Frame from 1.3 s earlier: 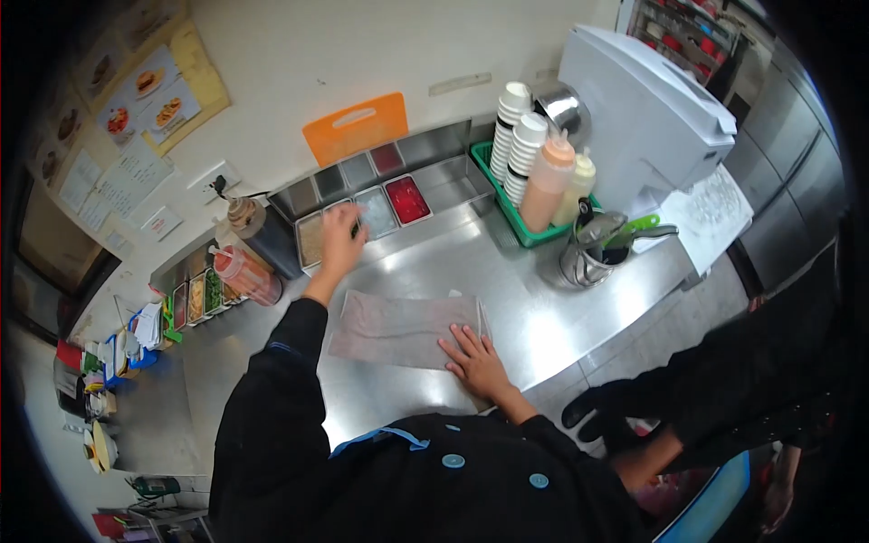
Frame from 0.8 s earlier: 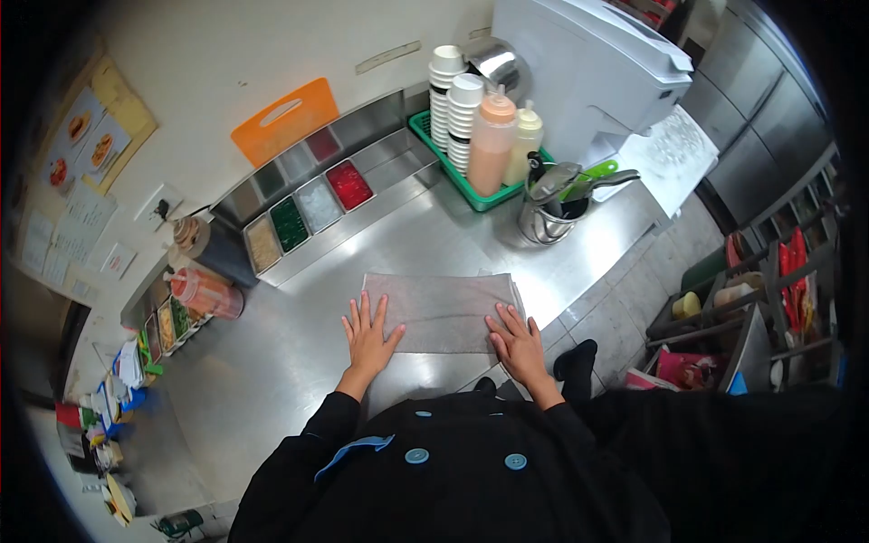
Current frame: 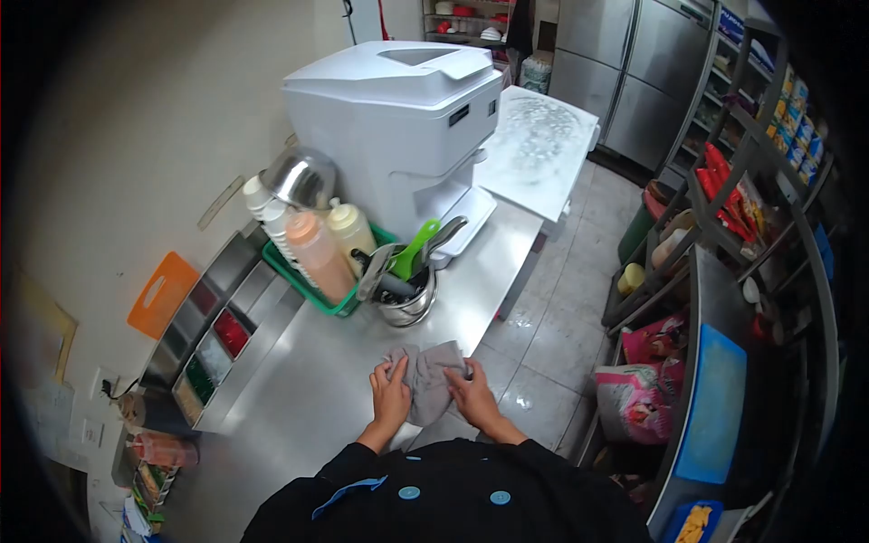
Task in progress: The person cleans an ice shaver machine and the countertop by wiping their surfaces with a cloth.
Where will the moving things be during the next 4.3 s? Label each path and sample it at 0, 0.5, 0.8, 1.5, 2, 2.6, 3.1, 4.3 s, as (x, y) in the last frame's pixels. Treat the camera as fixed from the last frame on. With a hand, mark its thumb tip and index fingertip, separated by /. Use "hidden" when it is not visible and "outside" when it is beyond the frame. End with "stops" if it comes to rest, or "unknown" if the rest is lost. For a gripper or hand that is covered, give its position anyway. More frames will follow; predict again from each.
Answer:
gray cleaning cloth: (430, 377) (479, 273) (500, 226) (537, 219) (489, 199) (519, 40) (392, 48) (381, 52)
left hand: (404, 387)/(403, 359) (475, 298)/(464, 273) (500, 245)/(485, 224) (530, 221)/(528, 207) (508, 209)/(488, 198) (525, 50)/(530, 26) (374, 49)/(344, 55) (390, 51)/(353, 54)
right hand: (449, 391)/(446, 371) (486, 282)/(492, 261) (503, 222)/(504, 207) (550, 222)/(545, 220) (488, 194)/(478, 185) (542, 48)/(532, 30) (415, 27)/(394, 25) (396, 44)/(371, 47)

